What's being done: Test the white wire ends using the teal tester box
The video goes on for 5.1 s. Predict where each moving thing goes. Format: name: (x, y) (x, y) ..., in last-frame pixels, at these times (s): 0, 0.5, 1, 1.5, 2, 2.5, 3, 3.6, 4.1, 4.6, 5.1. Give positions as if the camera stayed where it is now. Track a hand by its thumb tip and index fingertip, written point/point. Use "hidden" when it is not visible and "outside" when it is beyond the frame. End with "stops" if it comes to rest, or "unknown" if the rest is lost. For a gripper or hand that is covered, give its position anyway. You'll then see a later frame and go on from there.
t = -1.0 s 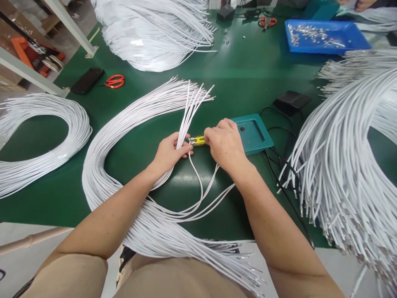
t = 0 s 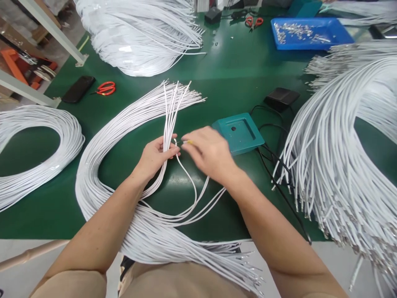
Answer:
left hand: (181, 150)/(177, 137) (181, 149)/(180, 138) (183, 152)/(182, 141) (182, 152)/(181, 140) (183, 155)/(183, 143) (183, 156)/(182, 144) (184, 158)/(181, 148) (183, 156)/(180, 146) (182, 156)/(181, 145) (182, 148)/(180, 139) (184, 150)/(181, 142)
right hand: (186, 144)/(184, 142) (192, 140)/(184, 141) (184, 146)/(183, 151) (187, 145)/(180, 146) (186, 148)/(184, 150) (185, 135)/(181, 150) (180, 148)/(184, 155) (186, 149)/(185, 154) (185, 148)/(184, 152) (202, 140)/(198, 141) (203, 138)/(199, 142)

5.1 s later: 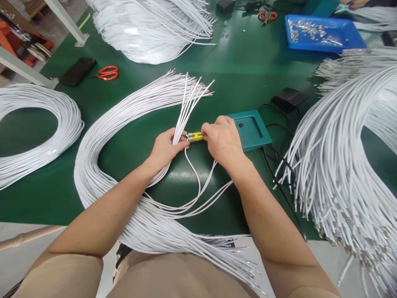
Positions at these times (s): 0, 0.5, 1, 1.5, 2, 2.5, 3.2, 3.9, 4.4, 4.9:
small bunch of white wires: (176, 140) (174, 139) (170, 139) (174, 143) (174, 142) (164, 134) (177, 144) (173, 143) stops
white wire: (198, 180) (197, 181) (199, 184) (198, 191) (212, 184) (209, 187) (216, 186) (218, 184) (225, 185) (226, 185)
white wire: hidden hidden hidden hidden hidden (181, 178) (195, 185) (188, 185) (180, 186) (182, 184)
left hand: (189, 144)/(186, 135) (187, 141)/(184, 132) (185, 139)/(183, 129) (189, 146)/(189, 131) (188, 145)/(185, 138) (176, 130)/(174, 128) (192, 148)/(187, 146) (191, 146)/(181, 142) (192, 147)/(182, 144) (189, 144)/(180, 141)
right hand: (210, 133)/(204, 136) (220, 123)/(220, 112) (201, 133)/(192, 134) (188, 139)/(189, 141) (193, 145)/(192, 153) (173, 170)/(185, 175) (187, 134)/(190, 139) (189, 136)/(192, 141) (189, 129)/(192, 144) (192, 128)/(188, 137)

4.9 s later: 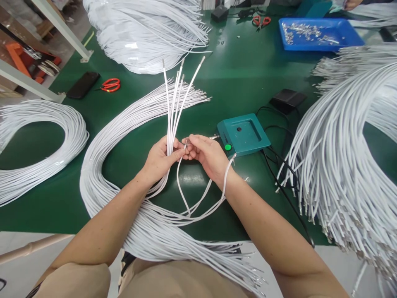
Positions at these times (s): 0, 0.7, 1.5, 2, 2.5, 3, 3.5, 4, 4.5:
small bunch of white wires: (170, 151) (171, 147) (174, 147) (174, 147) (175, 148) (176, 147) (179, 147) (178, 148) (172, 147)
white wire: (181, 190) (181, 191) (187, 190) (187, 191) (186, 193) (190, 189) (193, 188) stops
left hand: (187, 150)/(178, 148) (183, 147)/(185, 138) (188, 149)/(186, 139) (188, 147)/(186, 137) (190, 149)/(189, 138) (189, 149)/(188, 138) (192, 150)/(189, 142) (192, 150)/(189, 142) (185, 147)/(183, 140)
right hand: (189, 136)/(186, 143) (189, 140)/(186, 149) (203, 141)/(202, 142) (207, 141)/(200, 141) (194, 143)/(190, 149) (205, 141)/(201, 141) (210, 141)/(201, 144) (215, 129)/(217, 120) (243, 116)/(237, 108)

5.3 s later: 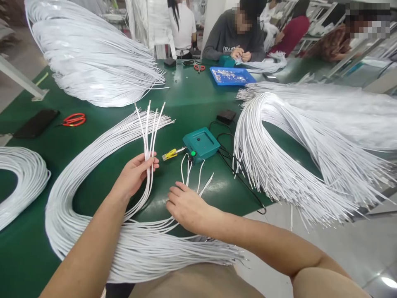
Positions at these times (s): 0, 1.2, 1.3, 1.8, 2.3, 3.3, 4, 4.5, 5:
white wire: hidden (179, 208) (179, 211) (171, 216) (169, 213) (174, 199) (176, 198) (175, 200) (180, 200)
left hand: (156, 158)/(156, 155) (159, 164)/(156, 156) (159, 163)/(156, 157) (159, 164)/(152, 153) (162, 165)/(158, 156) (164, 159)/(162, 152) (166, 161)/(164, 156) (161, 160)/(158, 153) (162, 161)/(162, 160)
right hand: (173, 208)/(173, 209) (187, 252)/(190, 241) (190, 270)/(192, 254) (158, 169)/(165, 171) (159, 160)/(158, 164) (176, 150)/(172, 151) (175, 149)/(173, 145) (180, 139)/(178, 133) (159, 156)/(161, 158)

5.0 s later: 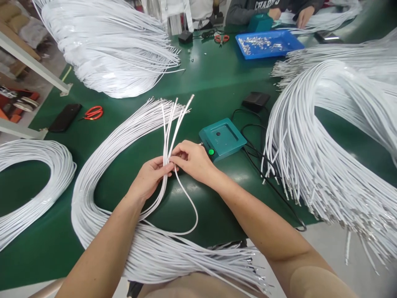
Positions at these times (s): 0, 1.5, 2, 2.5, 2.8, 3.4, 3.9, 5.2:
small bunch of white wires: (166, 164) hidden hidden (158, 168) (156, 166) (159, 162) (161, 161) (164, 160)
white wire: (195, 211) (223, 219) (219, 217) (225, 222) (218, 213) (222, 214) (225, 213) (226, 211)
white wire: hidden (185, 204) (187, 203) (195, 214) (186, 205) (187, 202) (188, 201) (190, 199)
right hand: (172, 157)/(174, 158) (166, 170)/(172, 163) (169, 162)/(169, 162) (169, 156)/(170, 162) (170, 149)/(173, 161) (171, 153)/(173, 158) (186, 147)/(184, 148) (198, 135)/(199, 126)

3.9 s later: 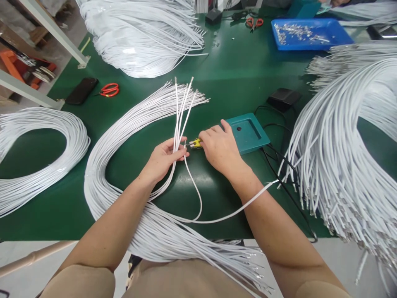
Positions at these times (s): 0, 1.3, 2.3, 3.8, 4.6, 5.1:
white wire: (198, 194) (199, 192) (211, 189) (213, 192) stops
white wire: hidden hidden (191, 145) (195, 193) stops
left hand: (187, 150)/(187, 139) (191, 152)/(186, 142) (185, 145)/(186, 150) (192, 151)/(179, 152) (187, 149)/(177, 150) (188, 150)/(178, 148)
right hand: (203, 139)/(199, 140) (218, 127)/(219, 118) (190, 137)/(195, 146) (190, 135)/(186, 146) (191, 131)/(185, 143) (188, 137)/(188, 147)

